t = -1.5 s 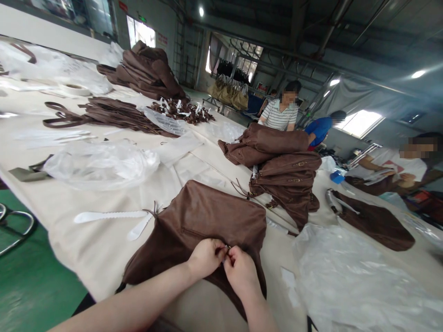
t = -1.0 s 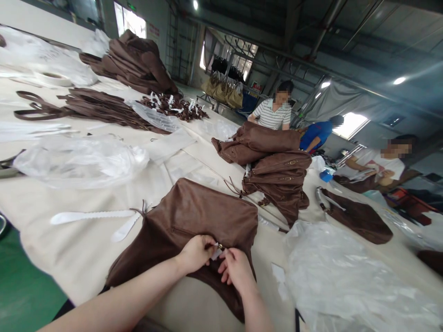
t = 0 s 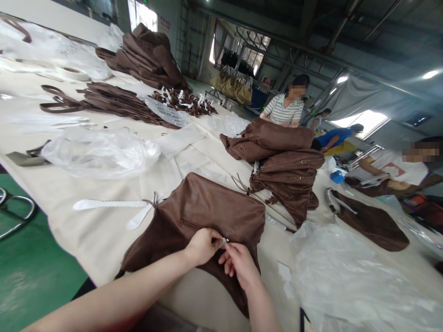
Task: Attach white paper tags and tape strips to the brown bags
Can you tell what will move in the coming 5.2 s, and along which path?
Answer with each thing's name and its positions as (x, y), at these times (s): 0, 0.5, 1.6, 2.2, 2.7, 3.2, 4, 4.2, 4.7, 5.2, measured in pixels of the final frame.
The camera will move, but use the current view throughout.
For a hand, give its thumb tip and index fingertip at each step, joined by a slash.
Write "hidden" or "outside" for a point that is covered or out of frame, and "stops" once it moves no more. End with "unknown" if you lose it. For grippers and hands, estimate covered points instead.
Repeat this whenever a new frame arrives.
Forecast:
clear tape strip: hidden hidden hidden outside outside (227, 243) (223, 246) (224, 244) hidden hidden
left hand: (219, 242)/(225, 247) (219, 253)/(223, 248) (221, 244)/(220, 247) (221, 244)/(219, 246) (222, 245)/(220, 247) (216, 246)/(222, 247) (220, 245)/(223, 250) (223, 244)/(225, 251) (223, 248)/(230, 251) (225, 248)/(225, 253)
right hand: (225, 242)/(220, 251) (225, 242)/(224, 253) outside outside outside (227, 242)/(227, 248) (221, 250)/(222, 257) (222, 246)/(221, 255) (231, 249)/(230, 253) (231, 249)/(229, 254)

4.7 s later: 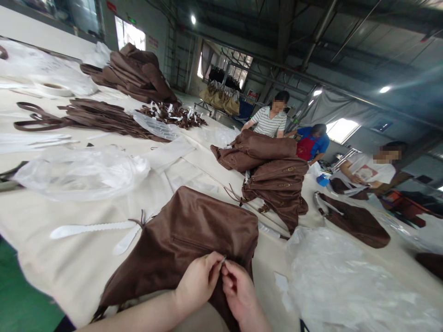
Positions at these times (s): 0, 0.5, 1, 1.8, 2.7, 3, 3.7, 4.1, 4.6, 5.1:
brown leather bag: (192, 240) (192, 241) (192, 241) (192, 242) (201, 237) stops
left hand: (219, 265)/(226, 267) (221, 264)/(221, 270) (218, 266)/(225, 268) (218, 265)/(222, 271) (228, 254)/(228, 257) (225, 259)/(225, 261) (227, 263)/(226, 259) (226, 262)/(228, 255) (227, 255)/(229, 251) (217, 267)/(232, 244)
right hand: (227, 265)/(226, 269) (227, 265)/(226, 271) (232, 258)/(223, 267) (224, 265)/(222, 274) (229, 272)/(226, 278) (229, 269)/(226, 274) (228, 269)/(229, 272) (231, 273)/(228, 275) stops

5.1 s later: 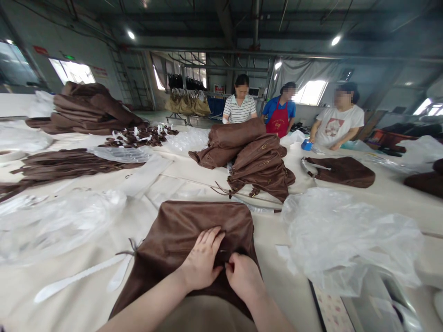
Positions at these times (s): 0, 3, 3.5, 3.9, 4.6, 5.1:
brown leather bag: (190, 242) hidden hidden hidden (214, 240) (214, 238)
long white paper sleeve: hidden hidden hidden (377, 227) outside outside
right hand: (231, 264)/(230, 267) (368, 259)/(364, 250) (366, 249)/(371, 247) (394, 275)/(384, 237) (168, 257)/(171, 254) (147, 295)/(163, 304)

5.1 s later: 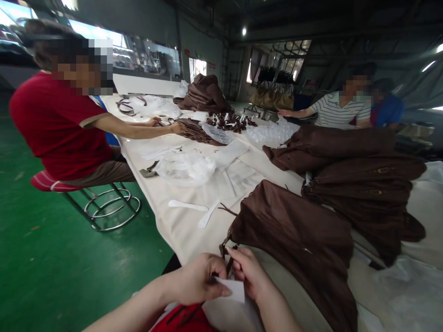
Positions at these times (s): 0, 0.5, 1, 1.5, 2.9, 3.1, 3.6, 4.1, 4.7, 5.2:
brown leather bag: (294, 242) (297, 244) (297, 245) (296, 243) (300, 246) (300, 246) (298, 246) (297, 243) (298, 245) (303, 247)
long white paper sleeve: (230, 290) (198, 253) (198, 264) (199, 260) (176, 291) (175, 290) (186, 289) (191, 289) (191, 289) (199, 291)
left hand: (228, 296)/(223, 292) (202, 256)/(193, 256) (197, 264)/(190, 273) (200, 260)/(192, 270) (204, 271)/(184, 275) (207, 269)/(190, 275) (219, 258)/(205, 265) (224, 267)/(210, 276) (221, 267)/(211, 276) (224, 261)/(217, 268)
right hand: (228, 246)/(234, 260) (233, 265)/(232, 261) (245, 240)/(243, 239) (239, 244)/(237, 242) (227, 262)/(219, 255) (226, 264)/(216, 258) (242, 252)/(237, 253) (237, 243)/(240, 249) (240, 246)/(246, 252) (241, 243)/(240, 245)

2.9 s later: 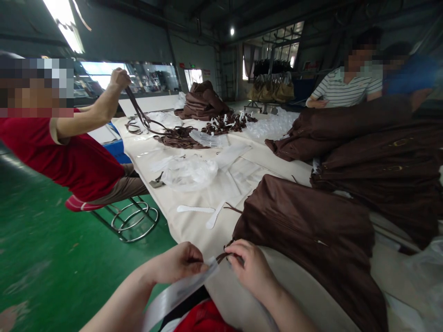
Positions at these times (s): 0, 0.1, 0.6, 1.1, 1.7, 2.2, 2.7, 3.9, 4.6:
long white paper sleeve: (183, 289) (183, 288) (195, 287) (197, 286) (197, 286) (206, 288) (206, 281) (213, 274) (212, 275)
left hand: (208, 268)/(191, 274) (211, 266)/(197, 274) (225, 255)/(212, 263) (228, 263)/(216, 273) (225, 263)/(217, 273) (230, 258)/(223, 265) (236, 246)/(226, 253) (239, 238)/(237, 245) (237, 241)/(236, 248)
right hand: (233, 259)/(224, 252) (233, 260)/(222, 256) (249, 248)/(244, 249) (244, 239)/(247, 245) (245, 242)/(252, 248) (246, 239)/(246, 241) (245, 234)/(243, 237) (248, 233)/(247, 241) (247, 244)/(244, 247)

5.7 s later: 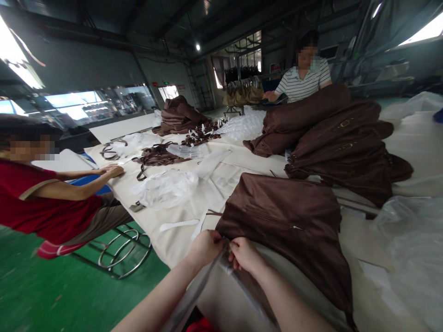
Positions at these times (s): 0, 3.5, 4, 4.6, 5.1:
brown leather bag: (282, 222) hidden hidden (253, 216) (263, 218)
long white paper sleeve: (196, 288) hidden hidden (173, 301) (166, 321)
clear tape strip: hidden hidden hidden (234, 236) (209, 255)

